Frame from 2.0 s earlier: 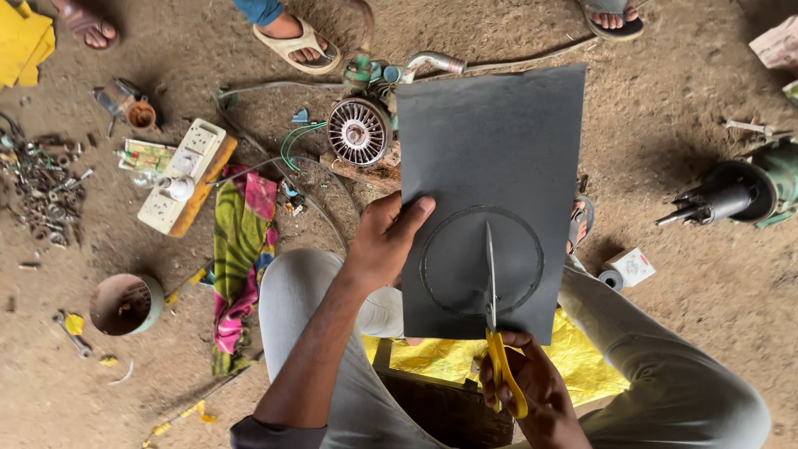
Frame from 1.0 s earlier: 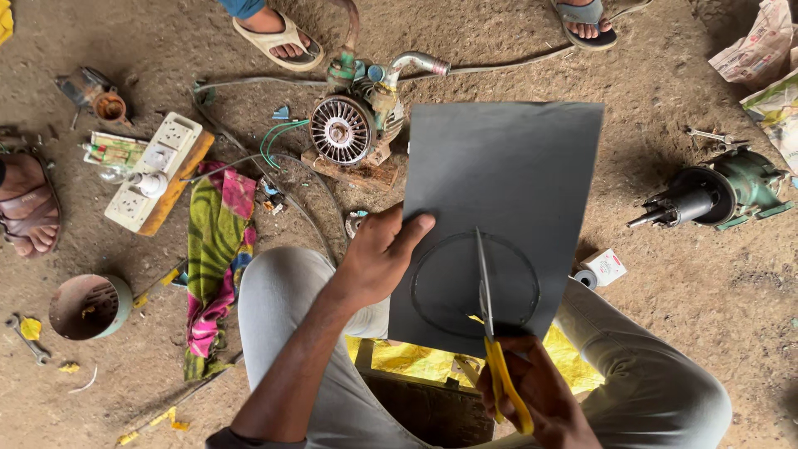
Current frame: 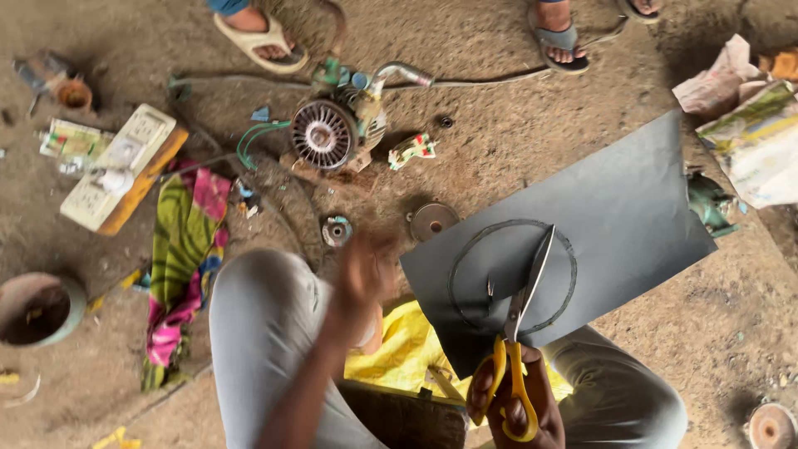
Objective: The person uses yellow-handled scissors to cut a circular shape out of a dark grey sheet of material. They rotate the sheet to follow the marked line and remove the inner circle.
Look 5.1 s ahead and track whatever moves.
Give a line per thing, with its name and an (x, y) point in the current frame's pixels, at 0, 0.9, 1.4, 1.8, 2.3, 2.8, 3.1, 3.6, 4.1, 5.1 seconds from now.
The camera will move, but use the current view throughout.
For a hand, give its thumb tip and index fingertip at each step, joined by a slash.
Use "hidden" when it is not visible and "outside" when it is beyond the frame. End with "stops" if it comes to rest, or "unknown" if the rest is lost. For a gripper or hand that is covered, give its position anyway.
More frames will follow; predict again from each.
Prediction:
yellow-handled scissors: (512, 327) (505, 326) (509, 332) (483, 318) (473, 315) (483, 307) (482, 312) (484, 311) (491, 308) (501, 314)
dark grey sheet with a marked circle: (564, 243) (519, 267) (495, 253) (467, 249) (484, 268) (487, 266) (485, 266) (486, 266) (491, 286) (491, 284)
left hand: (400, 261)/(386, 229) (396, 312)/(406, 291) (380, 295)/(381, 302) (453, 331)/(443, 304) (446, 309)/(448, 314) (441, 317)/(433, 336) (437, 320)/(426, 335) (446, 306)/(435, 334) (446, 316)/(442, 336) (457, 349)/(456, 329)
right hand: (514, 403)/(505, 348) (516, 406)/(503, 352) (526, 411)/(510, 352) (498, 404)/(474, 342) (482, 388)/(471, 335) (489, 378)/(482, 332) (487, 385)/(482, 335) (490, 384)/(485, 333) (508, 373)/(487, 325) (498, 387)/(500, 336)

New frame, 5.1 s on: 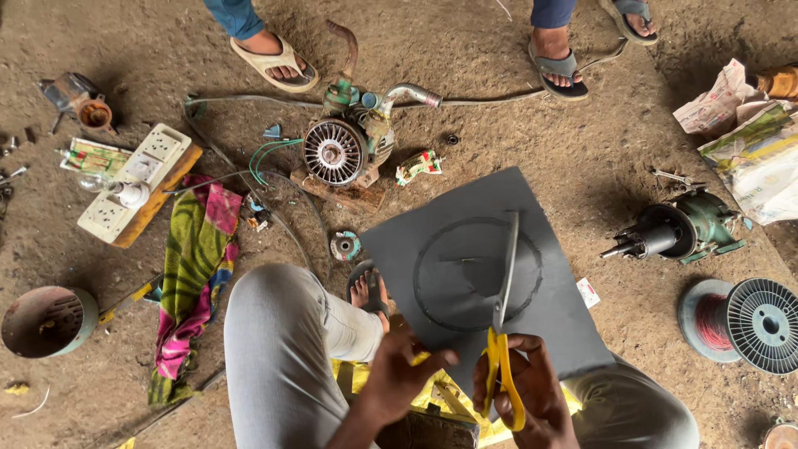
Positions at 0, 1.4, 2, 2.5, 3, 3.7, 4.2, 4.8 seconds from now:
yellow-handled scissors: (499, 319) (507, 312) (504, 303) (506, 295) (495, 286) (496, 291) (505, 306) (519, 336)
dark grey sheet with a marked circle: (489, 289) (470, 305) (455, 306) (448, 310) (440, 307) (438, 311) (429, 323) (411, 331)
left hand: (455, 354)/(454, 335) (426, 341)/(426, 347) (406, 336)/(408, 346) (397, 343)/(401, 347) (387, 342)/(393, 340) (379, 348)/(371, 356) (368, 360)/(368, 369) (330, 343)/(333, 331)
right hand: (495, 389)/(497, 342) (532, 385)/(534, 338) (538, 371)/(539, 320) (564, 364)/(539, 298) (540, 349)/(529, 290) (563, 373)/(539, 298) (545, 351)/(555, 317) (576, 358)/(561, 354)

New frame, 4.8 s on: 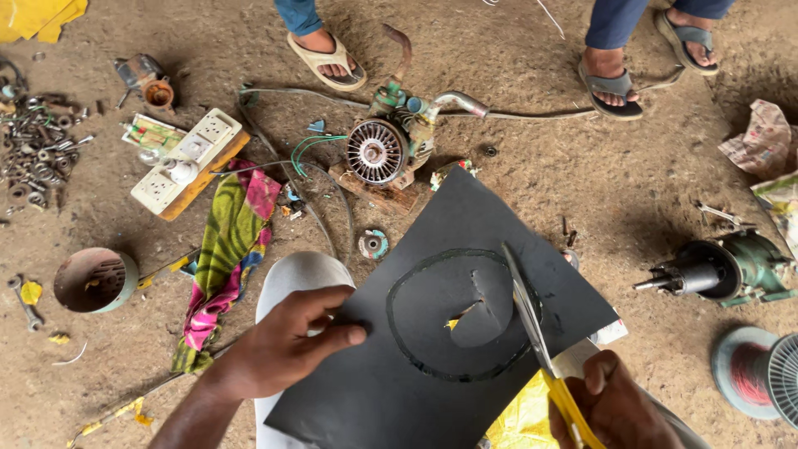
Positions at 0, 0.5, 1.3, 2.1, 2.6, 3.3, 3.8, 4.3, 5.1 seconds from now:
yellow-handled scissors: (542, 355) (546, 334) (612, 304) (572, 328) (565, 326) (577, 321) (570, 323) (569, 325) (570, 333)
dark grey sheet with a marked circle: (436, 334) (503, 243) (518, 206) (438, 272) (430, 266) (432, 270) (428, 267) (439, 270) (449, 273)
left hand: (358, 335)/(360, 325) (307, 297)/(321, 306) (514, 329)/(521, 304) (467, 338)/(469, 314) (458, 337)/(446, 303) (450, 345)/(433, 303) (452, 344)/(432, 300) (461, 345)/(446, 303) (476, 342)/(470, 312)
right hand: (602, 385)/(586, 380) (611, 390)/(589, 370) (622, 431)/(610, 359) (644, 448)/(574, 359) (595, 427)/(578, 386) (607, 419)/(563, 339) (592, 418)/(554, 336) (581, 414)/(553, 338) (569, 434)/(563, 346)

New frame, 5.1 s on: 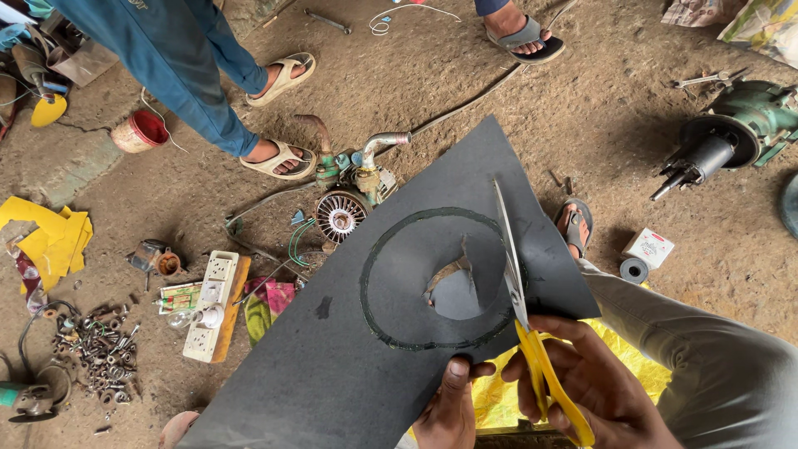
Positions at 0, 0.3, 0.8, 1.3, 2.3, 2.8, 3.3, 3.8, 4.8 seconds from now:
yellow-handled scissors: (520, 313) (531, 315) (534, 316) stops
dark grey sheet with a marked circle: (405, 306) (408, 306) (409, 308) (404, 305) (389, 313) (383, 312) (372, 312) (371, 311) (391, 305)
left hand: (456, 358)/(445, 329) (456, 358)/(445, 331) (457, 360)/(452, 336) (457, 359)/(457, 345) (443, 363)/(443, 346) (431, 363)/(419, 339) (420, 365)/(414, 343) (418, 366)/(417, 348) (420, 372)/(423, 356)
right hand: (548, 418)/(527, 325) (559, 421)/(539, 327) (565, 417)/(541, 328) (573, 409)/(548, 322) (573, 410)/(553, 326) (574, 408)/(552, 325) (582, 403)/(552, 323) (576, 405)/(552, 329) (610, 401)/(557, 327)

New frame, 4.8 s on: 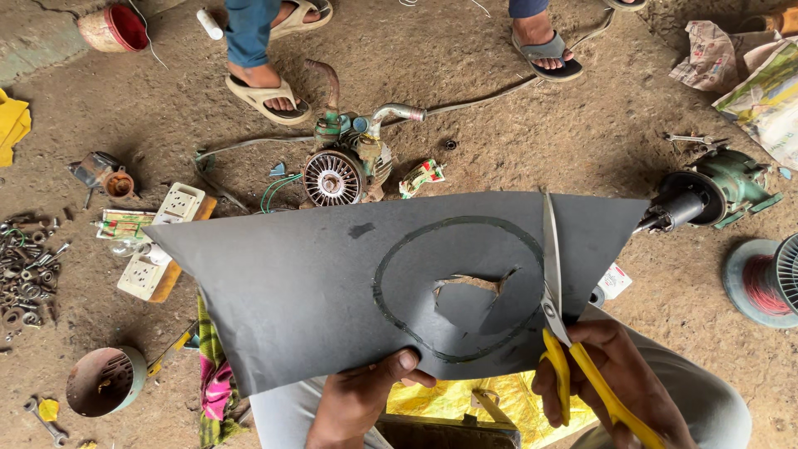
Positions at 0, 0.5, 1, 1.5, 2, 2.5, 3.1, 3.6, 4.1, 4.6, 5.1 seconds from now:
yellow-handled scissors: (554, 322) (549, 318) (547, 315) (547, 315) (548, 316) (548, 317) (545, 318) (545, 316) (541, 319) (535, 317) (485, 326)
dark grey sheet with a marked circle: (389, 284) (383, 282) (380, 280) (377, 280) (369, 279) (367, 275) (357, 267) (339, 252) (333, 250) (374, 232) (418, 254)
left hand: (407, 356)/(410, 341) (402, 356)/(398, 325) (398, 355)/(391, 321) (395, 357)/(392, 327) (394, 359)/(390, 332) (387, 361)/(379, 329) (376, 361)/(379, 332) (366, 360)/(369, 334) (360, 358)/(363, 326) (375, 364)/(361, 349) (448, 356)/(445, 331)
right hand: (621, 416)/(559, 338) (606, 418)/(556, 333) (577, 410)/(555, 330) (573, 416)/(557, 335) (568, 417)/(556, 336) (566, 416)/(558, 335) (565, 417)/(552, 336) (569, 408)/(555, 333) (573, 417)/(552, 336) (565, 414)/(541, 338) (511, 423)/(490, 345)

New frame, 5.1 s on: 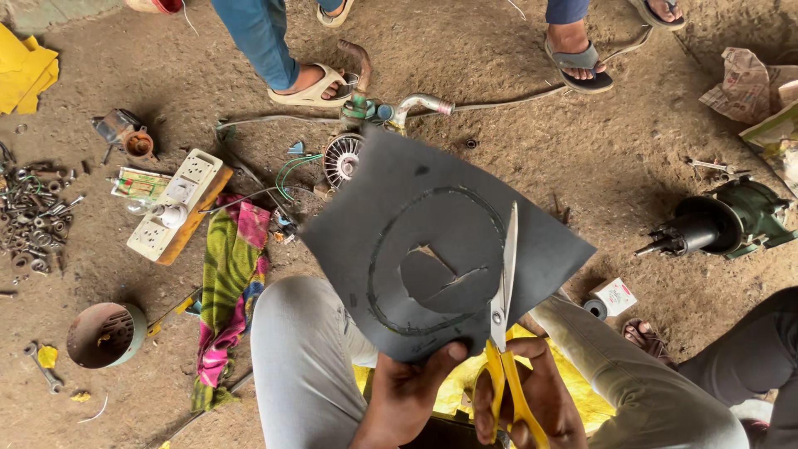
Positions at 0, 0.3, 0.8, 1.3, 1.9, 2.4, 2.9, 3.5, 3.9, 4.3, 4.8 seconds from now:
yellow-handled scissors: (499, 326) (511, 328) (513, 336) (511, 334) (507, 335) (510, 338) (512, 344) (506, 335) (502, 340) (502, 353) (499, 350)
dark grey sheet with a marked circle: (436, 247) (424, 258) (407, 262) (408, 254) (400, 247) (375, 237) (345, 225) (324, 224) (321, 225) (331, 229) (306, 230)
left hand: (459, 352)/(457, 327) (457, 361)/(452, 333) (452, 370)/(447, 342) (442, 369)/(438, 340) (437, 368)/(431, 334) (427, 372)/(419, 338) (423, 373)/(419, 340) (402, 386)/(393, 348) (374, 382)/(367, 361) (361, 393)/(357, 380) (342, 392)/(335, 381)
right hand: (519, 425)/(501, 345) (555, 419)/(509, 336) (565, 433)/(508, 346) (571, 431)/(507, 346) (586, 432)/(506, 349) (576, 430)/(512, 353) (579, 420)/(517, 361) (594, 425)/(505, 356) (542, 388)/(511, 368) (568, 394)/(494, 376) (576, 394)/(497, 376)

